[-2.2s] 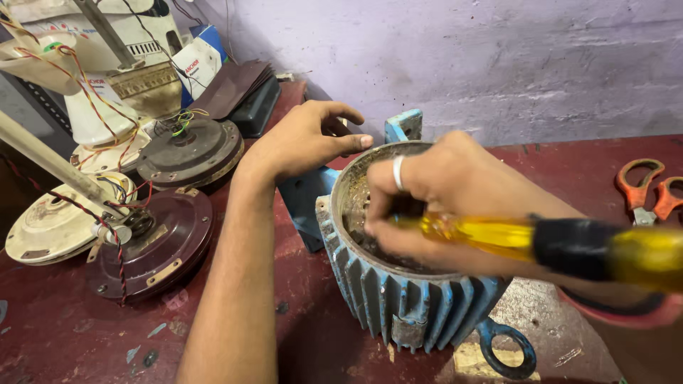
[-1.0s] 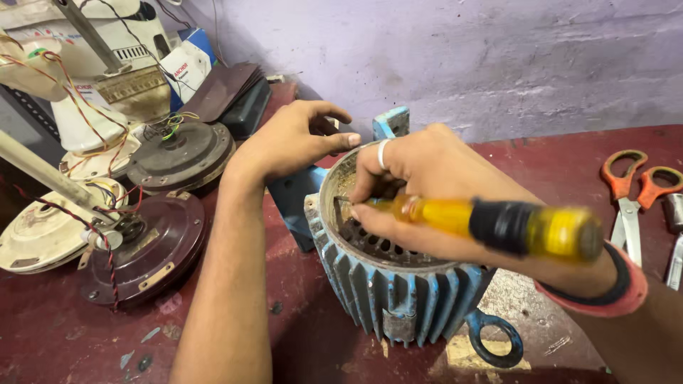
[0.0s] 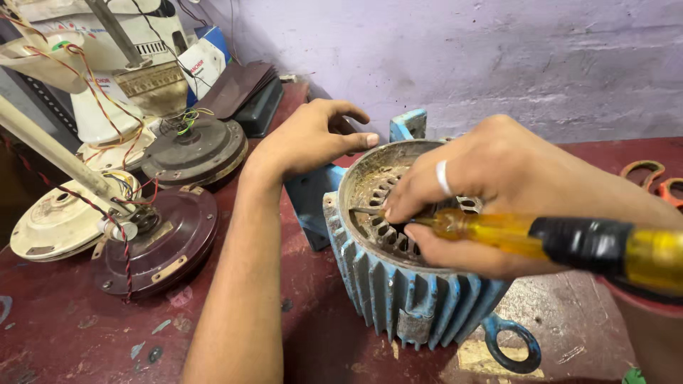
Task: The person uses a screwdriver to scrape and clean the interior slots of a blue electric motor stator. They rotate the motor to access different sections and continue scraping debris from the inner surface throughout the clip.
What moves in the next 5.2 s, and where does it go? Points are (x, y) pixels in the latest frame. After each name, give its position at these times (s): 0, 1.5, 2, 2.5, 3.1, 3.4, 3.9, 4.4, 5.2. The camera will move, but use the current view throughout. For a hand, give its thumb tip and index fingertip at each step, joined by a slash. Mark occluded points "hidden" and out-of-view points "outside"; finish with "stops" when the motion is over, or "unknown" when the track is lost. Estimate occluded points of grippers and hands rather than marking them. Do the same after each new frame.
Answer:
yellow screwdriver with black tape: (496, 231) (468, 93) (405, 64) (406, 63) (405, 65) (386, 74) (387, 69) (389, 62) (380, 66)
right hand: (404, 250)/(375, 229) (399, 147)/(413, 136) (369, 130)/(372, 129) (370, 134)/(372, 133) (370, 142)/(373, 135) (366, 144)/(369, 140) (367, 145)/(369, 135) stops

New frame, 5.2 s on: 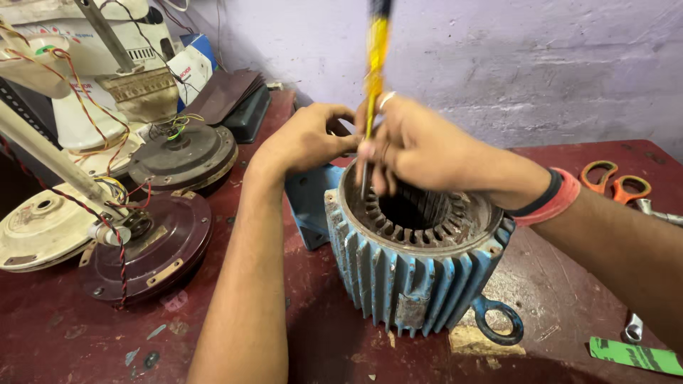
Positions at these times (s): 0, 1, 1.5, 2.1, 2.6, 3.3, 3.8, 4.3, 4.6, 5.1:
yellow screwdriver with black tape: (375, 70) (381, 65) (385, 63) (367, 81) (454, 38) (560, 9) (506, 9) (440, 61) (497, 101) (504, 96)
right hand: (361, 146)/(360, 134) (360, 146)/(360, 136) (363, 141)/(363, 129) (358, 145)/(356, 131) (416, 65)/(420, 63) (519, 31)/(517, 26) (463, 43)/(455, 47) (427, 124)/(429, 114) (426, 147)/(427, 136) (434, 145)/(440, 136)

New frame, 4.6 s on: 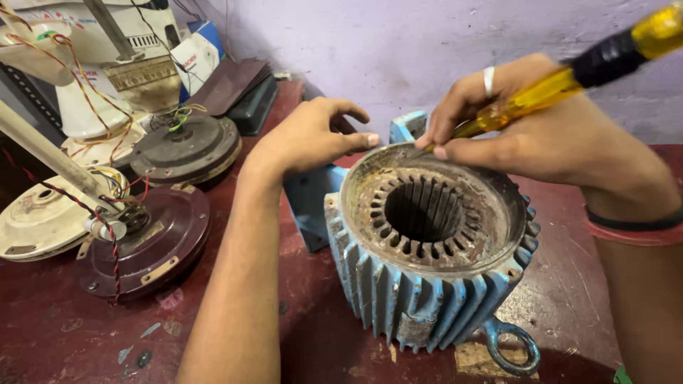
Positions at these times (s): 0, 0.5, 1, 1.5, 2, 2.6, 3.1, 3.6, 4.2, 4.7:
yellow screwdriver with black tape: (528, 101) (536, 96) (535, 109) (560, 108) (596, 114) (546, 119) (611, 211) (654, 197) (614, 217) (662, 218)
right hand: (442, 151)/(444, 139) (452, 149)/(459, 140) (453, 156)/(455, 143) (469, 155)/(474, 143) (484, 162)/(486, 152) (461, 157)/(463, 146) (515, 205)/(491, 182) (535, 200)/(534, 193) (540, 202)/(545, 202) (548, 201)/(553, 187)

